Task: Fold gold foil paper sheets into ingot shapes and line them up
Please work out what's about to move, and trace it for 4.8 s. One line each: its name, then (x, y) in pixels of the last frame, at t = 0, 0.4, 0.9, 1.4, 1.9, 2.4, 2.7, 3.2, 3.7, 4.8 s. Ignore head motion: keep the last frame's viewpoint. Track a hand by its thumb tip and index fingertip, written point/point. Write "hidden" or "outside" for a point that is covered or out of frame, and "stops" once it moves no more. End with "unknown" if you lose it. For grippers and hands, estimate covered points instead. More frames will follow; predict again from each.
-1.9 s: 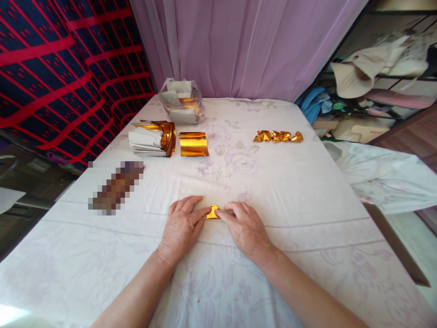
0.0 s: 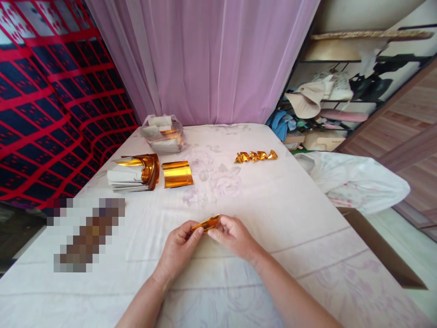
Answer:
left hand: (204, 228)/(204, 235) (202, 230)/(205, 239) (200, 229)/(204, 238) (199, 228)/(202, 238) (199, 231)/(202, 228) (199, 230)/(200, 224) (200, 231)/(201, 222) (194, 231)/(197, 219) (191, 229)/(195, 225) (193, 231)/(194, 238)
right hand: (208, 230)/(208, 233) (209, 227)/(209, 231) (212, 223)/(209, 231) (209, 229)/(212, 235) (214, 220)/(210, 225) (214, 223)/(207, 219) (212, 227)/(206, 217) (214, 223)/(206, 215) (212, 226)/(204, 220) (214, 226)/(216, 237)

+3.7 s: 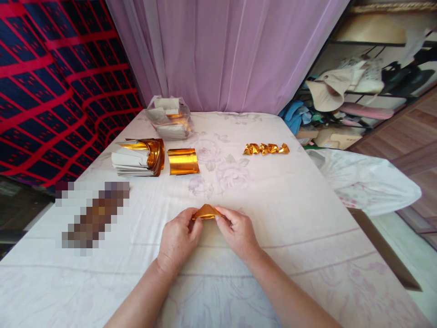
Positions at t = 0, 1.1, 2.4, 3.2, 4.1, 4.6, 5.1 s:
gold foil paper ingot: (206, 212) (208, 220) (209, 223) (210, 226) (210, 222) stops
left hand: (197, 218)/(201, 214) (198, 220)/(199, 226) (197, 222)/(198, 227) (203, 225)/(201, 231) (201, 223)/(201, 227) stops
right hand: (218, 216)/(210, 210) (220, 216)/(221, 228) (217, 219)/(219, 222) (215, 217)/(211, 218) (220, 219)/(220, 228) stops

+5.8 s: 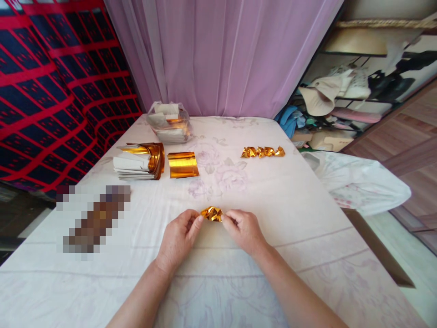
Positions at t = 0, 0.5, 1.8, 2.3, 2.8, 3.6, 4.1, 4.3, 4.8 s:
gold foil paper ingot: (212, 214) (230, 165) (239, 152) stops
left hand: (201, 216)/(200, 221) (179, 201)/(182, 205) (186, 205)/(187, 209) (182, 200)/(183, 206) stops
right hand: (223, 216)/(232, 230) (236, 171)/(237, 179) (237, 155)/(240, 162) (210, 170)/(213, 172) (186, 182)/(184, 177) (186, 183)/(190, 186) (187, 186)/(193, 189) (191, 190)/(191, 191) (188, 193)/(191, 193)

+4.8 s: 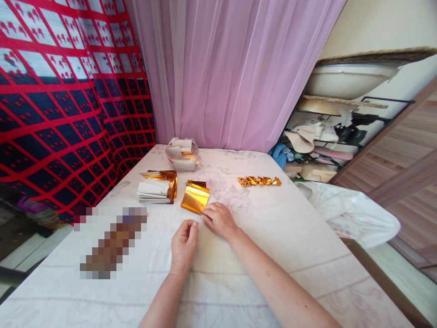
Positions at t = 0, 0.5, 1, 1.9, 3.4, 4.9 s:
gold foil sheet with white back: (195, 200) (209, 210) (224, 228) (225, 231) (228, 246) (231, 254)
left hand: (197, 223)/(197, 228) (196, 223)/(197, 226) (196, 223)/(197, 225) (220, 252)/(223, 241) (223, 250)/(223, 236) (220, 244)/(218, 248)
right hand: (201, 217)/(202, 217) (222, 211)/(218, 213) (238, 209)/(237, 215) (234, 252)/(229, 241) (240, 239)/(236, 227) (239, 240)/(239, 248)

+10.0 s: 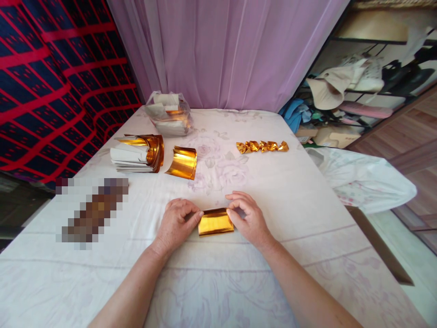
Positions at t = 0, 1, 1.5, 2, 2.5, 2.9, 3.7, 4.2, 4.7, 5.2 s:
left hand: (201, 211)/(199, 219) (200, 210)/(198, 215) (199, 211)/(197, 213) (201, 214)/(205, 211) stops
right hand: (231, 209)/(230, 212) (228, 209)/(226, 212) (228, 210)/(226, 210) (228, 212)/(221, 212) (224, 226)/(221, 212) (226, 232)/(221, 213) (233, 210)/(224, 209) (220, 228)/(217, 231) (219, 231)/(218, 239) (231, 233)/(220, 239)

